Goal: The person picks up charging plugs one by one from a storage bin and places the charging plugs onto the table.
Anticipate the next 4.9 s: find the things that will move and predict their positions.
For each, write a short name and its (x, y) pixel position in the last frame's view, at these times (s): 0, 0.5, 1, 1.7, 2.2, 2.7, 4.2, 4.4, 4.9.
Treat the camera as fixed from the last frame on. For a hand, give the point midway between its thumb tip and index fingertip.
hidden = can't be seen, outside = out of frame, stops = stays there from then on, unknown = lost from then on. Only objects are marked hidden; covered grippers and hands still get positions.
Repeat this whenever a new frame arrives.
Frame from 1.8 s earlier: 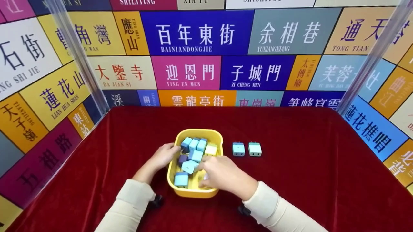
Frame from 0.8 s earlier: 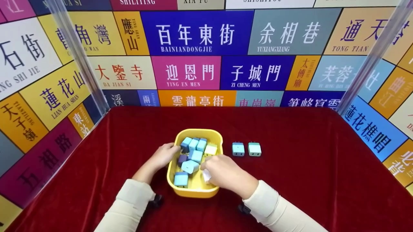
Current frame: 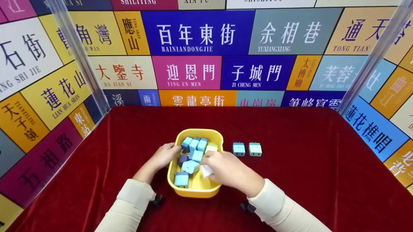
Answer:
white charging plug: (207, 171) (217, 158) (227, 151) (239, 144) (250, 142) (257, 143) (270, 146) stops
right hand: (210, 169) (217, 157) (226, 149) (239, 143) (251, 141) (257, 142) (270, 144) stops

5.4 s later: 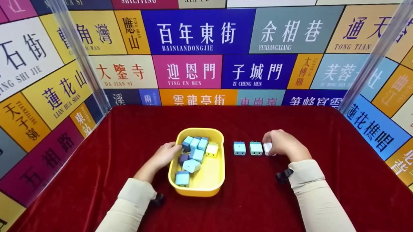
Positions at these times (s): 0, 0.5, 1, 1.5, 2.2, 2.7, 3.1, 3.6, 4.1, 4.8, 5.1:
right hand: (270, 146) (269, 146) (270, 146) (270, 146) (255, 135) (244, 138) (233, 143) (225, 147) (215, 156) (204, 160) (203, 164)

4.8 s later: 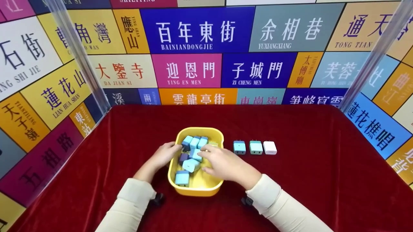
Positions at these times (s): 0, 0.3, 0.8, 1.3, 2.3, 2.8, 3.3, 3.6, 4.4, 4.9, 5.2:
light blue charging plug: (190, 165) (190, 165) (192, 170) (197, 171) (202, 174) (202, 175) (204, 171) (209, 164) (231, 147) (242, 142) (250, 140)
right hand: (204, 159) (203, 164) (201, 168) (203, 173) (205, 170) (207, 172) (206, 169) (209, 163) (231, 145) (244, 141) (251, 140)

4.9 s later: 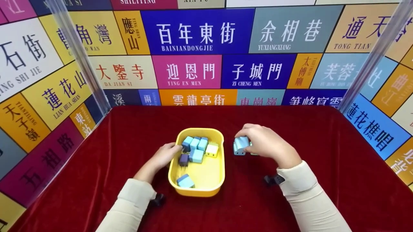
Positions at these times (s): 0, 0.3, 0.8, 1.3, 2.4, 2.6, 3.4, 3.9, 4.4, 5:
light blue charging plug: (242, 142) (250, 141) (254, 143) (258, 142) (273, 142) (277, 143) (283, 146) stops
right hand: (244, 142) (251, 140) (255, 141) (259, 140) (275, 139) (278, 140) (285, 143) (286, 145) stops

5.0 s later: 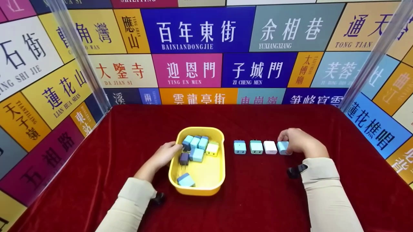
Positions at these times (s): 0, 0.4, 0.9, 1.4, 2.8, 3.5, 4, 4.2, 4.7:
right hand: (287, 145) (286, 145) (285, 143) (278, 138) (236, 144) (221, 151) (215, 160) (212, 164) (205, 170)

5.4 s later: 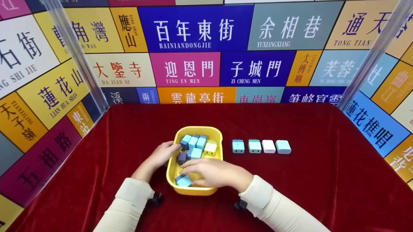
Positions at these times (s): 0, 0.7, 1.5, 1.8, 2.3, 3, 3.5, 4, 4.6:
two-tone blue charging plug: (183, 181) (189, 180) (199, 171) (199, 171) (200, 173) (201, 170) (204, 166) (216, 151) (234, 137)
right hand: (190, 176) (193, 178) (201, 170) (201, 168) (203, 171) (203, 169) (205, 164) (216, 149) (235, 135)

